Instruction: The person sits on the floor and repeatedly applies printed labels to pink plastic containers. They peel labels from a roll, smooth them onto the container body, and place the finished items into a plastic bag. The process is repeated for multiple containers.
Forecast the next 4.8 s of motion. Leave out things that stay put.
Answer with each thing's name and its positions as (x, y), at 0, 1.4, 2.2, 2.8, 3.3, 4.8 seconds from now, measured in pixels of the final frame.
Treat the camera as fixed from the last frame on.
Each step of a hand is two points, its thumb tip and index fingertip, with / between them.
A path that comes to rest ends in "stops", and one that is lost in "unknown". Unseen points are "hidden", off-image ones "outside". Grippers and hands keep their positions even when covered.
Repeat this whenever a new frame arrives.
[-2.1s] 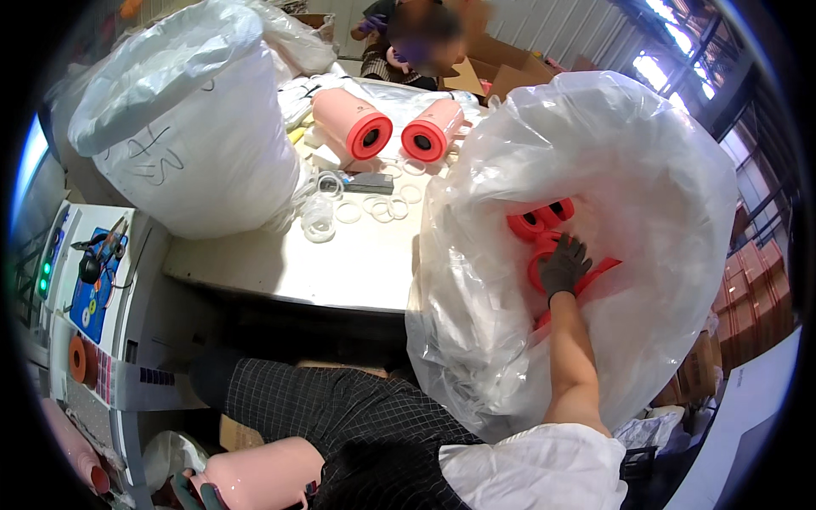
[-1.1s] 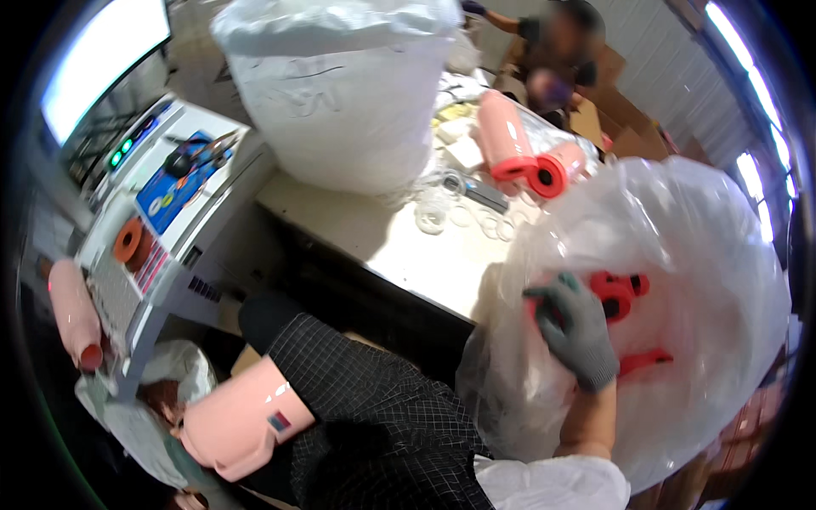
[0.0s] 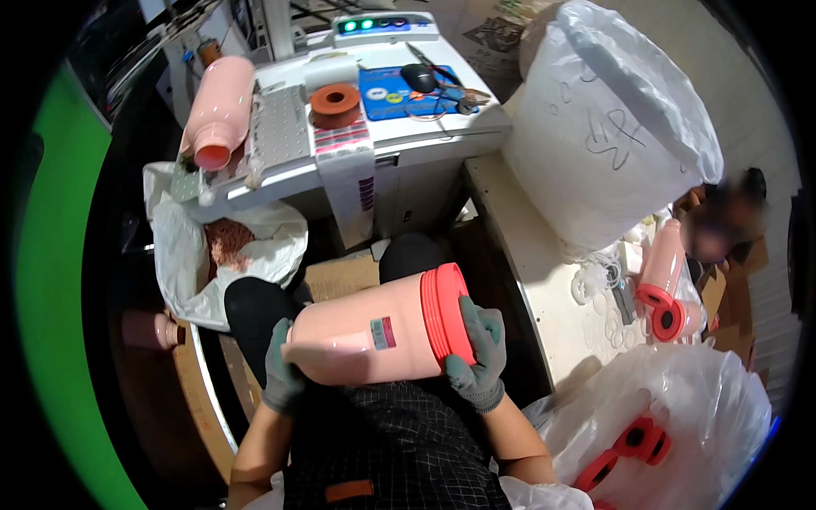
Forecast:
pink plastic jug: (363, 334) hidden hidden (642, 209) stops
red round base cap: (449, 316) (626, 274) (633, 247) (637, 227) stops
pink plastic jug: (150, 330) (150, 330) (159, 331) (210, 340) (344, 349) (333, 334)
left hand: (300, 336)/(300, 322) (379, 368)/(366, 331) (196, 343)/(181, 336) (163, 374)/(150, 374) (295, 313)/(314, 302) (392, 348)/(368, 295)
right hand: (438, 359)/(459, 306) (667, 284)/(659, 265) (466, 282)/(472, 269) (403, 294)/(405, 280) (364, 353)/(331, 377) (446, 353)/(441, 351)

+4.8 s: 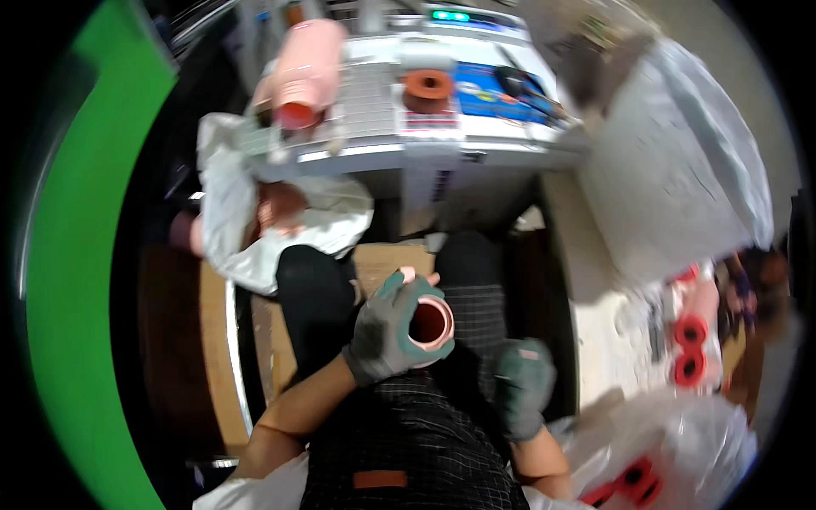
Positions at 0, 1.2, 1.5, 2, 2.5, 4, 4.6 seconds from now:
pink plastic jug: (427, 326) (430, 341) (440, 328) (424, 319) (418, 324) (431, 351) (431, 351)
translucent white sealing ring: hidden (630, 342) (594, 343) (427, 332) (412, 333) hidden hidden
left hand: (449, 346)/(439, 290) (410, 336)/(405, 274) (429, 347)/(421, 273) (427, 358)/(412, 343) (420, 366)/(409, 343) (422, 231)/(400, 200) (428, 200)/(416, 176)
right hand: (503, 358)/(497, 356) (631, 341)/(636, 338) (619, 339)/(626, 339) (434, 348)/(440, 323) (422, 382)/(429, 346) (483, 402)/(485, 391) (455, 200)/(449, 187)

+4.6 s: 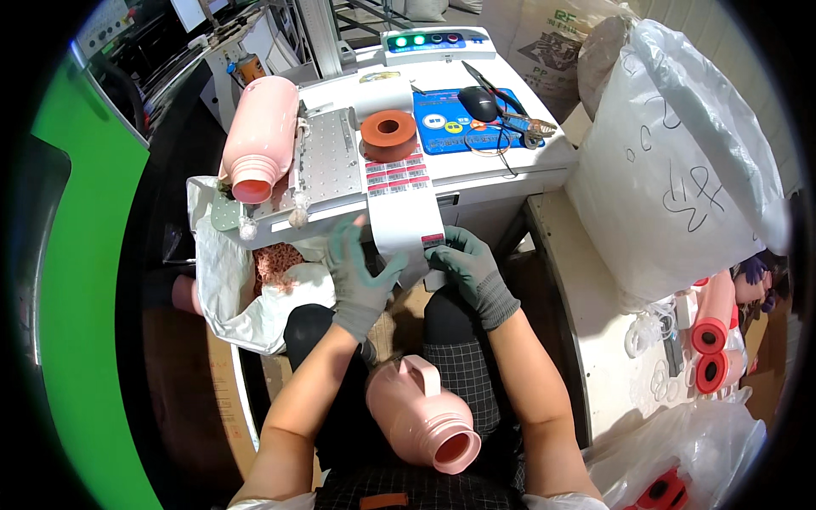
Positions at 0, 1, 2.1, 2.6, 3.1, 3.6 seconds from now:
pink plastic jug: (421, 413) (421, 413) (392, 393) (385, 397) (448, 319) (281, 166)
pink plastic jug: (260, 136) (260, 136) (260, 136) (260, 136) (260, 136) (286, 431)
small printed label: (432, 240) (430, 241) (358, 375) (356, 374) (455, 239) hidden
strip of printed labels: (405, 217) (401, 201) (391, 223) stops
left hand: (404, 256)/(389, 231) (420, 246)/(413, 241) (333, 380)/(340, 379) (319, 378)/(303, 369) (272, 239)/(265, 211) (307, 442)/(303, 446)
right hand: (436, 249)/(430, 233) (437, 253)/(429, 233) (437, 455)/(469, 394) (429, 459)/(456, 402) (512, 400)/(541, 322) (323, 243)/(322, 163)

